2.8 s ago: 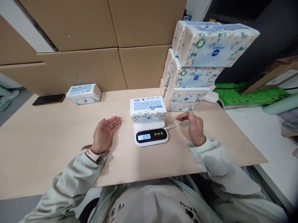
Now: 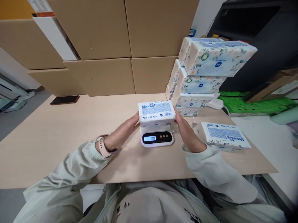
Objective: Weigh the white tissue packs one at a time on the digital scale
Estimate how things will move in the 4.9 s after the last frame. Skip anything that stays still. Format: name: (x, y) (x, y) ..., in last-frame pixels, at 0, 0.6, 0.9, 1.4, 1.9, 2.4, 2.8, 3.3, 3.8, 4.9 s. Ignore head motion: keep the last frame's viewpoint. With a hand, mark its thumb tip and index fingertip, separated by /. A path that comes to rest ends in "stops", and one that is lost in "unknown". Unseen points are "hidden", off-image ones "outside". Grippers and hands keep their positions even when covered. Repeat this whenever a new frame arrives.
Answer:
white floral tissue pack: (156, 114) (158, 115) (158, 115) (158, 115) (158, 115) (158, 115) (158, 115) (158, 115) (228, 118) (244, 127)
white floral tissue pack: (220, 58) (220, 58) (220, 58) (220, 58) (220, 58) (220, 58) (220, 58) (220, 58) (220, 58) (182, 90)
left hand: (142, 113)/(153, 110) (121, 122)/(127, 118) (121, 122)/(128, 119) (121, 122)/(130, 120) (121, 122)/(130, 121) (123, 124)/(133, 119) (125, 125)/(135, 120) (126, 124)/(135, 118) (196, 138)/(201, 119) (161, 106)/(170, 88)
right hand: (176, 113)/(168, 105) (192, 115)/(181, 110) (191, 116)/(179, 112) (189, 116)/(178, 113) (188, 116)/(177, 113) (188, 116)/(177, 113) (189, 116)/(177, 113) (188, 115)/(176, 112) (257, 140)/(258, 122) unknown

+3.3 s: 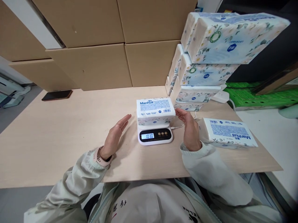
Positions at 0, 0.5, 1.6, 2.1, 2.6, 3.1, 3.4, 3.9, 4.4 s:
white floral tissue pack: (156, 111) (238, 116) (253, 124) stops
white floral tissue pack: (236, 40) (236, 40) (184, 82) (152, 110) stops
left hand: (119, 122)/(130, 115) (199, 145)/(206, 119) (154, 107)/(168, 80) (130, 124)/(131, 109) (124, 125)/(127, 111) (123, 124)/(128, 112) stops
right hand: (189, 111)/(176, 108) (275, 145)/(277, 121) unknown

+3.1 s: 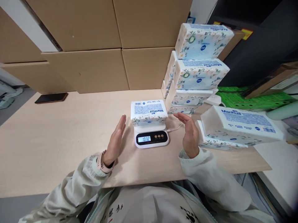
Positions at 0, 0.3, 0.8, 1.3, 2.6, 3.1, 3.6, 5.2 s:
white floral tissue pack: (149, 113) (149, 113) (149, 113) (149, 113) (103, 102) (81, 99) stops
white floral tissue pack: (201, 74) (201, 74) (201, 74) (201, 74) (201, 74) (201, 74) (198, 76) (148, 111)
white floral tissue pack: (203, 42) (203, 42) (203, 42) (203, 42) (203, 42) (203, 42) (203, 42) (211, 77)
left hand: (120, 128)/(125, 115) (121, 128)/(125, 116) (121, 128)/(126, 116) (121, 128)/(126, 116) (99, 112)/(88, 99) (92, 103)/(76, 94) (173, 55)/(197, 78) (121, 118)/(122, 105)
right hand: (188, 121)/(178, 114) (188, 121)/(178, 114) (187, 121)/(177, 114) (187, 121)/(175, 117) (114, 108)/(114, 102) (78, 100)/(83, 95) (237, 63)/(224, 66) (201, 79)/(227, 69)

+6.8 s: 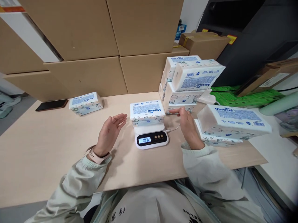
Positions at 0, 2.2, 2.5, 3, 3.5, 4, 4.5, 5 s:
white floral tissue pack: (234, 122) (234, 122) (234, 122) (165, 105) (149, 113) stops
left hand: (112, 115)/(125, 115) (123, 93)/(124, 85) (217, 111)/(227, 113) (146, 111)/(159, 104) (115, 120)/(122, 114) (114, 120)/(123, 119) (114, 121)/(125, 120) (117, 120)/(128, 119)
right hand: (182, 106)/(169, 113) (151, 109)/(135, 106) unknown

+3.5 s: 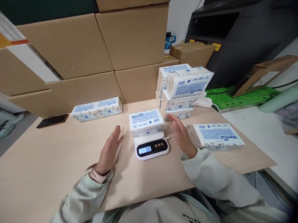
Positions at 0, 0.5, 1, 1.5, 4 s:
white floral tissue pack: (217, 137) (217, 137) (217, 137) (217, 137) (155, 118)
left hand: (113, 132)/(121, 125) (112, 132)/(122, 130) (112, 133)/(123, 131) (115, 132)/(126, 129) (143, 135)/(146, 117)
right hand: (172, 120)/(167, 114) (178, 120)/(170, 117) (177, 122)/(169, 118) (175, 122)/(165, 121) (172, 127)/(167, 109)

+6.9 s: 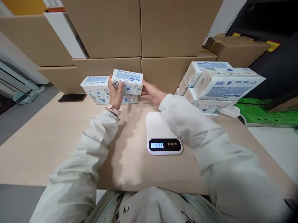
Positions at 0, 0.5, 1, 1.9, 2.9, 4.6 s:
white floral tissue pack: (229, 84) (229, 84) (231, 78) (166, 121) (166, 121) (121, 63)
left hand: (124, 80)/(111, 71) (140, 88)/(131, 73) (205, 76)/(214, 65) (139, 117)/(142, 116) (133, 124)/(137, 126) (123, 73)/(105, 52)
right hand: (139, 78)/(136, 83) (148, 95)/(147, 85) (256, 87)/(249, 72) (201, 113)/(190, 112) (213, 118)/(195, 123) (136, 69)/(136, 74)

